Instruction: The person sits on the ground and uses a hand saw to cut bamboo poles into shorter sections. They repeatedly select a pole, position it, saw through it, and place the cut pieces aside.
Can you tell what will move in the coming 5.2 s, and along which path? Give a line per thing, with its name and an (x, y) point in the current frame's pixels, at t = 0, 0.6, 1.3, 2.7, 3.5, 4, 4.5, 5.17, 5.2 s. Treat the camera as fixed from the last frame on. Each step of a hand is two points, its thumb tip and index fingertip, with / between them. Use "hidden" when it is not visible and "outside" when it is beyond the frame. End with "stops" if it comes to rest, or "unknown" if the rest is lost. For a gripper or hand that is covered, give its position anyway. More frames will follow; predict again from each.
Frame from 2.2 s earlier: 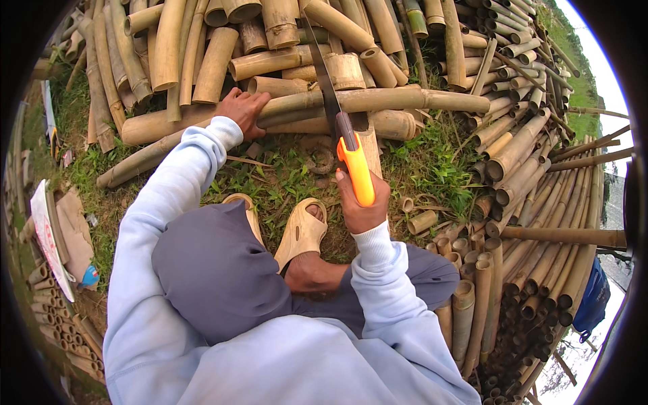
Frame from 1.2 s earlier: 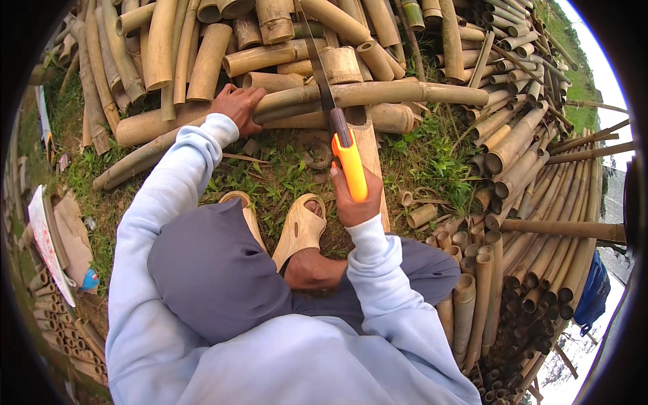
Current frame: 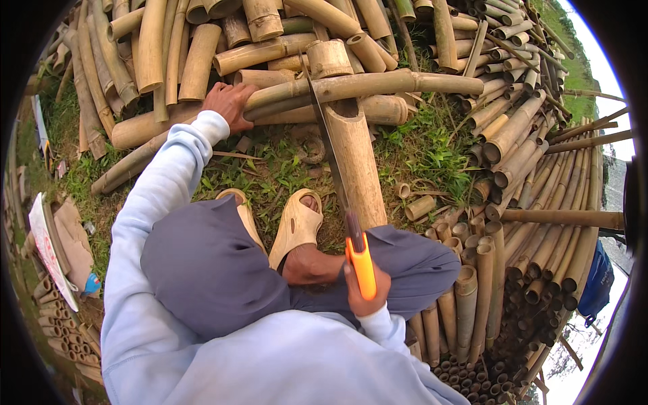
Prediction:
hand saw with orange handle: (341, 192) (347, 202) (328, 118) (325, 117) (334, 125) (334, 134) (336, 162) (331, 152) (333, 163)
long bamboo pole: (261, 98) (264, 99) (269, 97) (250, 106) (277, 101) (279, 102) (279, 103) (275, 106) (275, 107)
thin split bamboo strip: (144, 168) (146, 167) (150, 159) (230, 166) stops
left hand: (246, 123)/(254, 90) (249, 126)/(257, 92) (254, 122)/(259, 89) (266, 125)/(264, 92) (275, 117)/(276, 90) (278, 116)/(277, 89) (280, 115)/(273, 92) (274, 122)/(266, 100) (273, 121)/(265, 100)
right hand: (348, 266)/(352, 251) (353, 276)/(356, 259) (331, 191)/(333, 190) (329, 187)/(330, 182) (333, 196)/(337, 194) (333, 208)/(336, 201) (338, 243)/(343, 237) (337, 231)/(340, 222) (339, 248)/(343, 237)

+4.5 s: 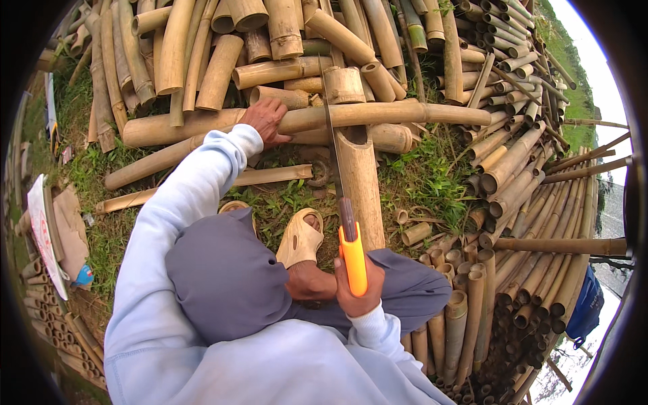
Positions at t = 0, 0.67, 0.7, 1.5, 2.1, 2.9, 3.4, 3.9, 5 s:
hand saw with orange handle: (339, 184) (335, 173) (337, 185) (336, 148) (332, 161) (433, 188) (414, 184) (404, 235) (430, 201)
long bamboo pole: (286, 123) (281, 126) (280, 127) (290, 122) (285, 122) (235, 143) (297, 100) outside (502, 321)
left hand: (286, 134)/(281, 111) (279, 140)/(273, 119) (278, 140)/(272, 118) (284, 134)/(279, 113) (282, 136)/(273, 115) (278, 141)/(275, 119) (299, 119)/(294, 80) (494, 328)/(527, 300) (188, 198)/(205, 179)
right hand: (337, 261)/(342, 256) (337, 249)/(340, 241) (338, 265)/(342, 255) (336, 219)/(340, 218) (334, 233)/(337, 231) (393, 260)/(405, 249) (364, 210)/(406, 202) (384, 204)/(398, 188) (498, 320)/(482, 325)

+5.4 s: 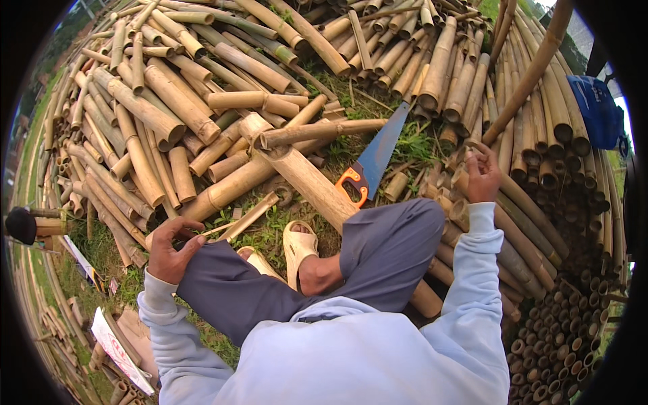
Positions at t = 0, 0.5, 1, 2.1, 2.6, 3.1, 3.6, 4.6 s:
short tapered bamboo piece: (322, 131) (317, 145) (323, 118) hidden hidden hidden hidden hidden
left hand: (201, 239)/(198, 231) (194, 249)/(185, 241) (195, 243)/(184, 234) (166, 261)/(157, 254) (216, 287)/(173, 264) (260, 318)/(219, 301) (261, 316)/(225, 299) (260, 315)/(228, 299)
right hand: (470, 153)/(480, 144) (311, 125)/(319, 138) (319, 114)/(319, 119) (113, 191)/(93, 132) (362, 267)/(363, 230) (357, 241)/(361, 216) (358, 206)/(367, 197) (361, 203)/(370, 191)

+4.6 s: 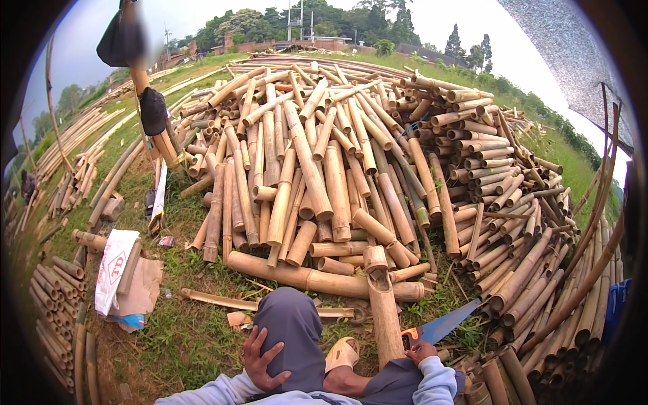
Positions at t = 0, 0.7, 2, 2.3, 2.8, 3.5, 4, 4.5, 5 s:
slender pale bamboo pole: hidden hidden hidden hidden hidden (500, 279) (498, 273) (508, 262) (458, 277)
left hand: (291, 373)/(281, 345) (293, 372)/(282, 345) (293, 373)/(283, 346) (288, 373)/(278, 345) (275, 373)/(265, 340) (283, 374)/(266, 341) (312, 367)/(301, 333) (317, 364)/(306, 332) (285, 372)/(273, 336)
right hand: (404, 354)/(415, 349) (405, 354)/(415, 349) (406, 354)/(416, 349) (403, 354)/(413, 349) (396, 371)/(410, 364) (473, 305)/(478, 305) (482, 292)/(487, 289) (499, 286)/(502, 285) (389, 294)/(390, 295)

